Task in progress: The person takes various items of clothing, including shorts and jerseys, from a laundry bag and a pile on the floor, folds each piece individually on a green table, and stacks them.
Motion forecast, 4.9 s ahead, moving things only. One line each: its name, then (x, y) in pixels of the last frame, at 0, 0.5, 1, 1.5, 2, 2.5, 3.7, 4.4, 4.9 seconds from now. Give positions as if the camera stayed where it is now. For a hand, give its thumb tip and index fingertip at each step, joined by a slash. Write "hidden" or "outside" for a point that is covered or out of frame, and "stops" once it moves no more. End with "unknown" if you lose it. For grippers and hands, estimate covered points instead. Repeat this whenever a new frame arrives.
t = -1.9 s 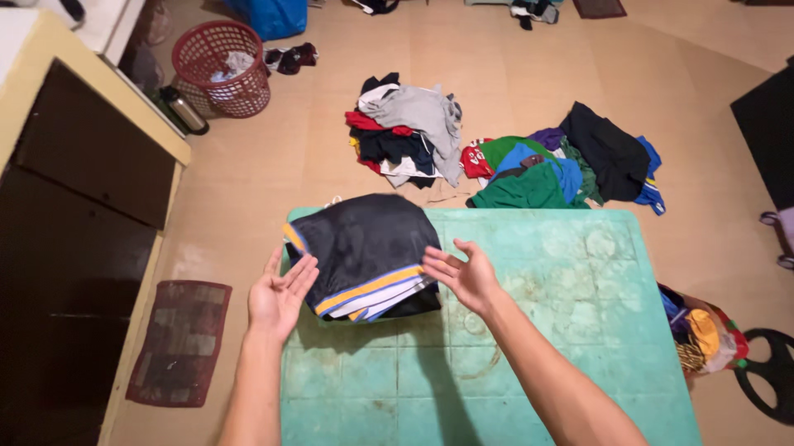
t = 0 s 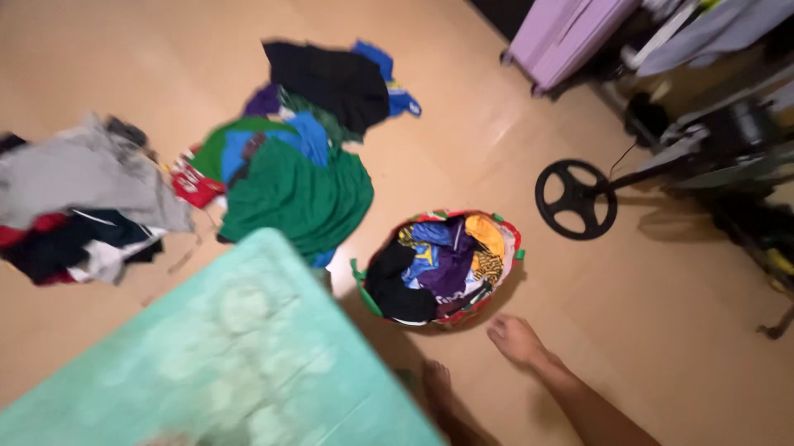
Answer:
black shorts: (395, 285) (395, 285) (388, 285) (393, 281) (462, 222) (248, 294) outside outside outside
left hand: (243, 422)/(203, 402) (435, 283)/(436, 281) (423, 313)/(419, 301) (423, 317)/(414, 297) (458, 221)/(437, 198) outside unknown
right hand: (489, 327)/(494, 321) (448, 252)/(463, 250) (459, 258)/(461, 251) (425, 310)/(425, 310) (528, 183)/(518, 168) (565, 23)/(442, 13) outside (201, 312)/(179, 266) (414, 437)/(426, 422)

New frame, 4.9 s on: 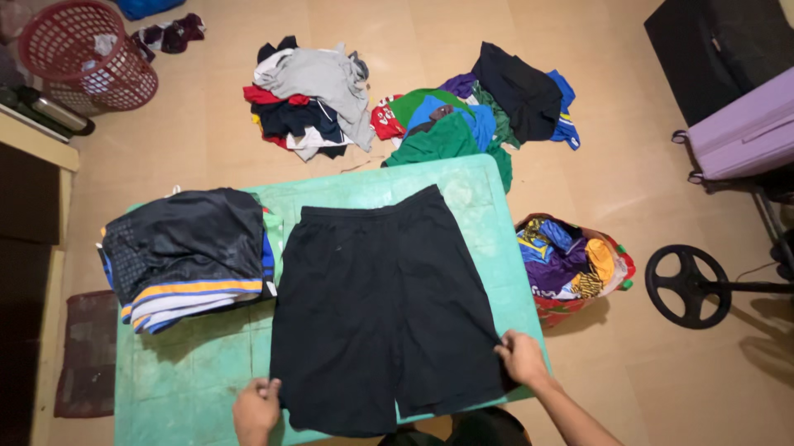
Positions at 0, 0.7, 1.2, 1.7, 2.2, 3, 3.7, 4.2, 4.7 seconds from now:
black shorts: (382, 310) (390, 303) (431, 301) (434, 303) (444, 318) (446, 316) (428, 264) (415, 259) (373, 259)
left hand: (280, 381)/(251, 373) (326, 388)/(312, 356) (351, 295)/(363, 261) (375, 200)/(381, 188) (461, 194)/(461, 177) (415, 394)/(394, 394) (355, 284)/(353, 254) (399, 261)/(378, 270) (349, 251)/(327, 246)
right hand: (492, 351)/(506, 348) (430, 348)/(438, 350) (440, 359)/(449, 342) (500, 369)/(490, 379) (521, 371)/(521, 377) (516, 372)/(510, 367) (486, 220)/(475, 229) (429, 236)/(461, 217) (396, 240)/(394, 239)

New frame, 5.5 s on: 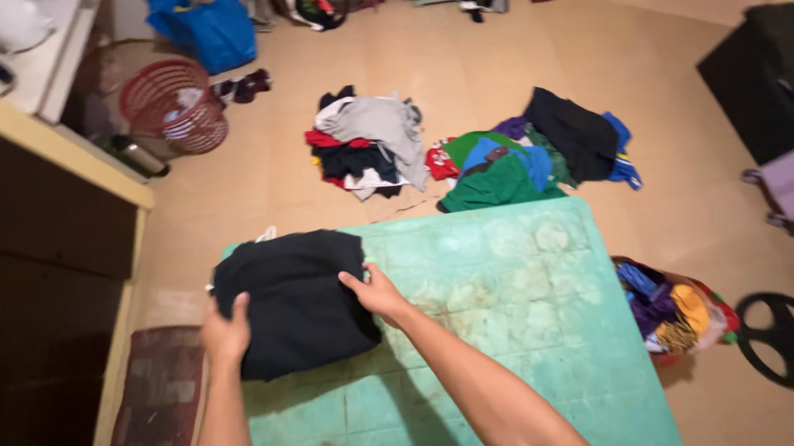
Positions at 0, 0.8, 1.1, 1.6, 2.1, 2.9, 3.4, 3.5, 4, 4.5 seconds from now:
black shorts: (295, 301) hidden hidden hidden hidden (321, 323) stops
blue shorts with yellow stripe: (636, 282) (636, 282) (633, 296) (639, 305) (737, 346) outside (728, 316) (683, 336) outside (541, 378)
left hand: (244, 295)/(216, 292) (645, 324)/(641, 316) (612, 316)/(608, 316) (621, 301)/(617, 305) (725, 371)/(713, 325) outside (677, 317)/(629, 240) (608, 342)/(580, 291) outside (431, 275)/(427, 250)
right hand: (342, 275)/(357, 266) (664, 384)/(661, 383) (648, 324)/(656, 315) (651, 331)/(652, 322) (754, 362)/(735, 343) outside outside outside outside (605, 259)/(608, 225)

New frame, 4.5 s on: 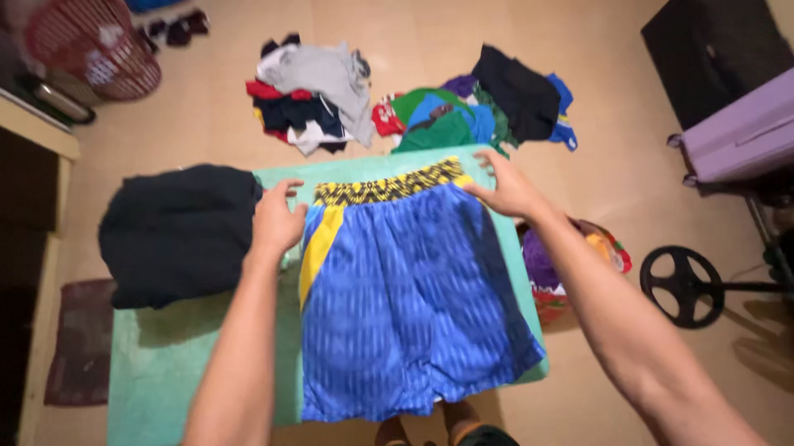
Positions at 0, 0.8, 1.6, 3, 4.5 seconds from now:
blue shorts with yellow stripe: (407, 297) (402, 320) (442, 307) (437, 278) (227, 236)
left hand: (308, 206)/(304, 183) (286, 405)/(275, 407) (481, 408)/(492, 385) (395, 322)/(374, 295) (179, 208)/(182, 202)
right hand: (464, 190)/(473, 161) (422, 244)/(413, 235) (407, 195)/(397, 192) (518, 283)/(514, 264) (274, 213)/(271, 204)

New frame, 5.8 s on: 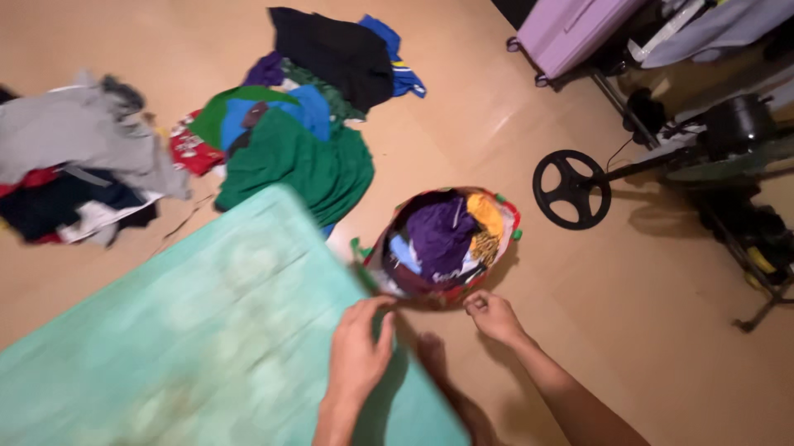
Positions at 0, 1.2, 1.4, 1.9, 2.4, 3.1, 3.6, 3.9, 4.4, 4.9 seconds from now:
purple shorts with white trim: (439, 235) (489, 248) (501, 273) hidden outside (275, 420) outside outside (259, 400) (240, 418)
left hand: (389, 318)/(388, 303) (445, 247)/(434, 231) (442, 298)/(405, 252) unknown
right hand: (469, 302)/(468, 301) (537, 229)/(519, 216) (617, 219)/(599, 183) unknown

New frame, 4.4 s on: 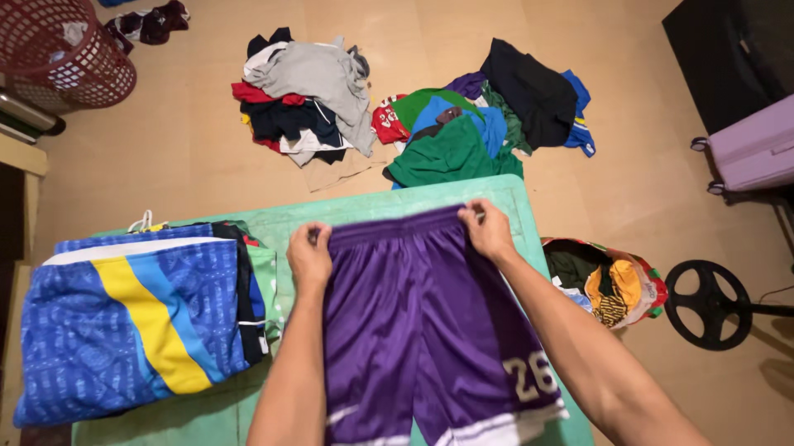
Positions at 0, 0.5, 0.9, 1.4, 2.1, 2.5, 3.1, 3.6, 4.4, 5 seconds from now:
purple shorts with white trim: (424, 322) (389, 329) (400, 320) (450, 328) (451, 313) (454, 329) (447, 276) (450, 264) (116, 304) (141, 302)
left hand: (326, 230)/(321, 229) (289, 429)/(245, 411) (310, 427)/(293, 423) (535, 443)/(533, 419) (432, 393)/(411, 388) (418, 410)/(392, 398) (366, 263)/(360, 247) (430, 257)/(410, 257) (43, 291)/(22, 278) (158, 249)/(113, 222)
right hand: (457, 214)/(466, 212) (402, 335)/(405, 331) (333, 235)/(316, 228) (435, 205)/(423, 201) (502, 369)/(513, 359) (522, 385)/(529, 369) (516, 218)/(502, 218) (458, 255)/(497, 241) (170, 262)/(193, 242) (350, 308)/(358, 288)

